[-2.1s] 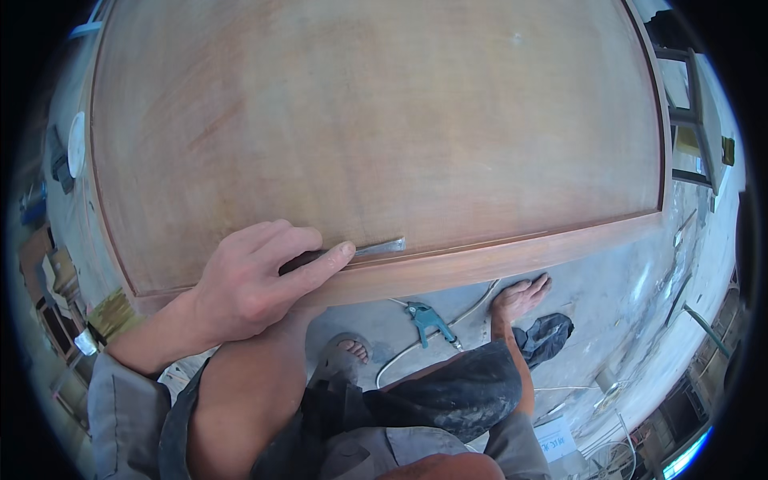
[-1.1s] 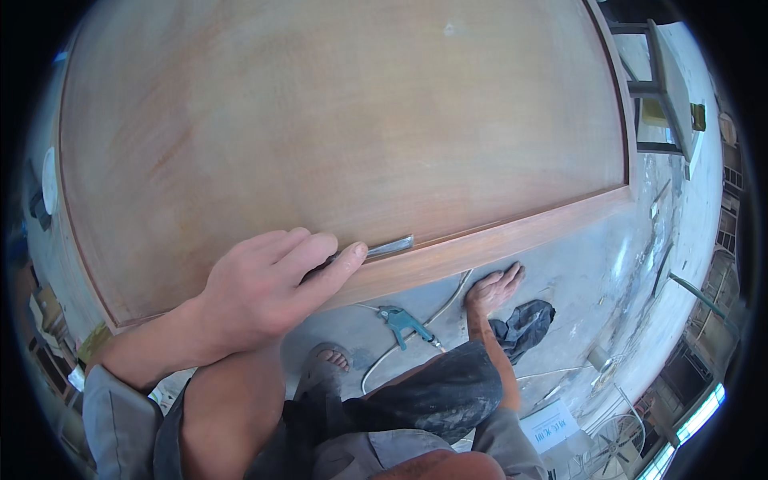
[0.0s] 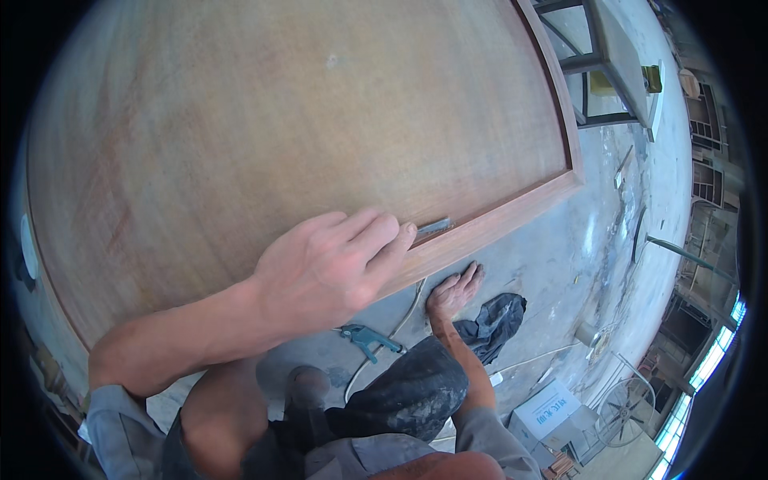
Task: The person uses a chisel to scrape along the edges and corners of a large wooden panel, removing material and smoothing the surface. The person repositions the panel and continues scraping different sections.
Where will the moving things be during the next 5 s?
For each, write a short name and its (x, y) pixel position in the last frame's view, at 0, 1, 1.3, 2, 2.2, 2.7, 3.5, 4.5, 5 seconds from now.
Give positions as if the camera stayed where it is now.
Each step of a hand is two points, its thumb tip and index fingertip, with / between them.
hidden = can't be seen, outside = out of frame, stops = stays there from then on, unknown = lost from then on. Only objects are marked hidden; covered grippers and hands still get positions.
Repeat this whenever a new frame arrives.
metal chisel with dark handle: (415, 233) (462, 212) (486, 200) (522, 182) (531, 178) (544, 170) (565, 212) (531, 229) (504, 349)
left hand: (370, 270)/(407, 226) (423, 246)/(456, 204) (449, 230)/(480, 194) (490, 203)/(516, 174) (499, 196)/(525, 171) (515, 185)/(535, 164) (537, 213)/(557, 199) (523, 231)/(519, 219) (505, 359)/(498, 348)
right hand: (456, 275)/(476, 263) (452, 276)/(473, 263) (452, 276)/(473, 264) (447, 276)/(468, 263) (446, 276)/(468, 263) (443, 277)/(465, 263) (438, 276)/(460, 263) unknown

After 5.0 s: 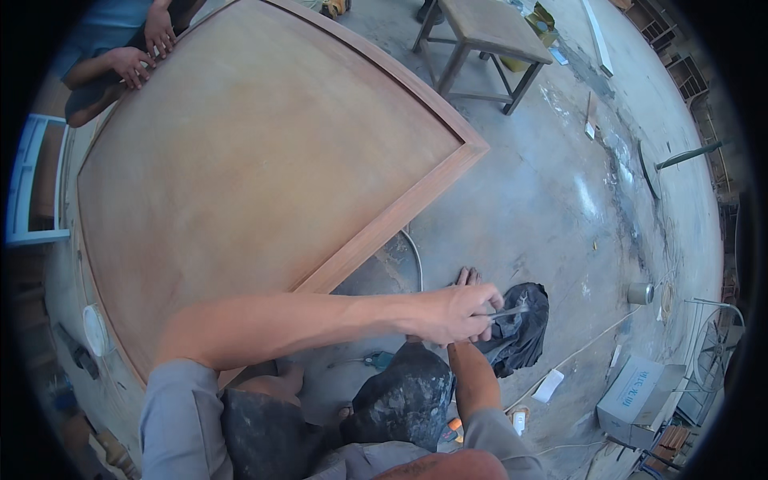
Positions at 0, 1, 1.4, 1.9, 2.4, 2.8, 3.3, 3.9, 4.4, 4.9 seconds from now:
metal chisel with dark handle: (492, 314) (495, 192) (503, 181) (499, 181) (496, 165) (496, 167) (480, 155) (477, 152) (448, 121) (443, 115)
left hand: (491, 322)/(491, 318) (221, 114)/(215, 97) (220, 104)/(215, 87) (214, 106)/(212, 89) (211, 101)/(210, 86) (210, 100)/(210, 84) (212, 100)/(212, 84) (214, 99)/(212, 84) stops
right hand: (452, 287)/(467, 270) (501, 214)/(503, 187) (514, 203)/(514, 182) (511, 198)/(507, 174) (515, 180)/(500, 162) (516, 190)/(498, 164) (497, 182)/(481, 152) (495, 182)/(477, 149) (465, 149)/(450, 121) (461, 140)/(444, 114)

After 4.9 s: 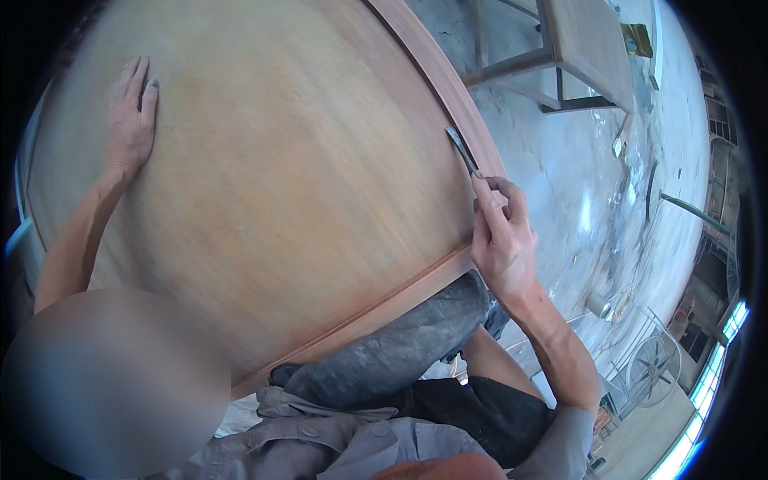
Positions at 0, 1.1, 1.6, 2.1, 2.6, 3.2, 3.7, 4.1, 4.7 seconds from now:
metal chisel with dark handle: (474, 170) (470, 78) (468, 168) (472, 165) (467, 163) (471, 167) (463, 155) (454, 135) (431, 98)
right hand: (482, 212)/(476, 178) (469, 111)/(469, 86) (480, 210)/(475, 168) (479, 211)/(473, 169) (478, 206)/(470, 168) (479, 210)/(473, 174) (475, 198)/(466, 163) (464, 177)/(455, 140) (444, 140)/(432, 100)

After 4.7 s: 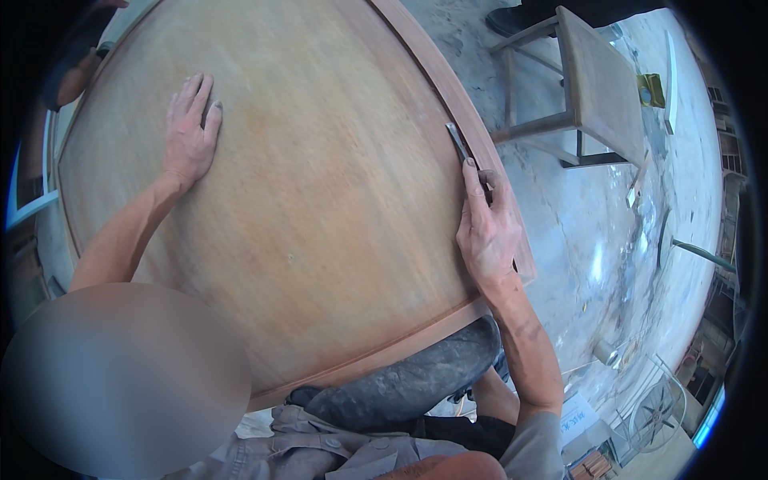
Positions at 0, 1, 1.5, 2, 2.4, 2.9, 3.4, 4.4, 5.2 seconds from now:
metal chisel with dark handle: (467, 158) (433, 94) (457, 23) (398, 12) (400, 11) (434, 54) (483, 151) (525, 281) (561, 348)
thin curled wood shaving: hidden hidden hidden hidden hidden (425, 66) (437, 107) (431, 87) (431, 87)
left hand: (213, 106)/(208, 76) (217, 108)/(210, 78) (218, 107)/(210, 77) (224, 109)/(212, 78) (226, 108)/(214, 77) (226, 105)/(215, 74) (226, 102)/(215, 74) (220, 99)/(213, 70) (305, 32)/(277, 15)
right hand: (475, 197)/(468, 161) (445, 134)/(435, 99) (462, 42)/(455, 19) (407, 18)/(400, 14) (410, 6)/(403, 7) (445, 50)/(437, 49) (503, 167)/(493, 157) (539, 311)/(535, 287) (564, 367)/(565, 348)

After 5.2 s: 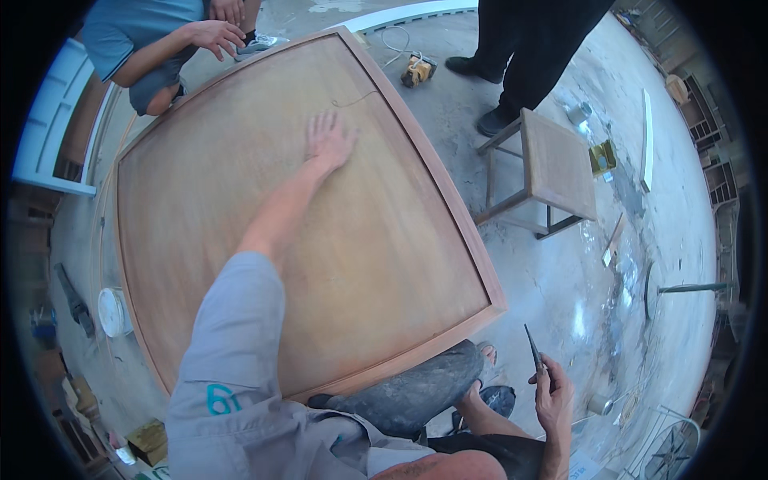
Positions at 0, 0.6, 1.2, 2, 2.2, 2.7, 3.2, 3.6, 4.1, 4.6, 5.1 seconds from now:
metal chisel with dark handle: (536, 356) (534, 337) (490, 360) (421, 163) (427, 170) (427, 165) (414, 145) (404, 128) (393, 109) (385, 92) (373, 77)
left hand: (353, 133)/(333, 115) (490, 348)/(496, 346) (392, 281)/(396, 274) (255, 167)/(248, 145) (255, 155)/(250, 134) (252, 139)/(246, 121) stops
right hand: (541, 370)/(540, 358) (544, 353)/(532, 345) (501, 368)/(488, 364) (427, 184)/(424, 165) (433, 194)/(430, 174) (433, 188)/(429, 169) (422, 166)/(417, 147) (411, 147)/(407, 131) (399, 126)/(396, 112) (390, 107)/(387, 95) (378, 88)/(376, 79)

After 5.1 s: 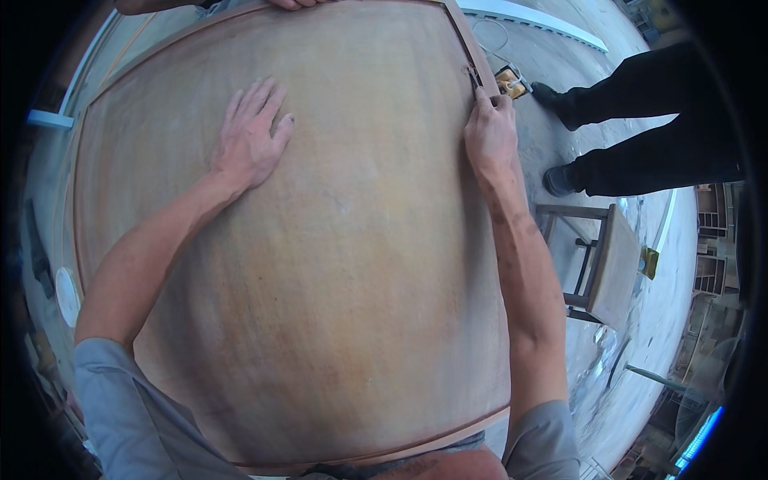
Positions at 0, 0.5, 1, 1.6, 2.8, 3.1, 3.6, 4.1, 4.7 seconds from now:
metal chisel with dark handle: (478, 86) (505, 106) (512, 237) (511, 241) (513, 258) (510, 239) (512, 263) (502, 183) (486, 91)
right hand: (479, 105)/(480, 91) (505, 126)/(505, 107) (510, 266)/(515, 241) (508, 270)/(514, 245) (508, 289)/(516, 264) (507, 269)/(513, 244) (508, 294)/(515, 268) (502, 213)/(506, 188) (489, 109)/(489, 91)

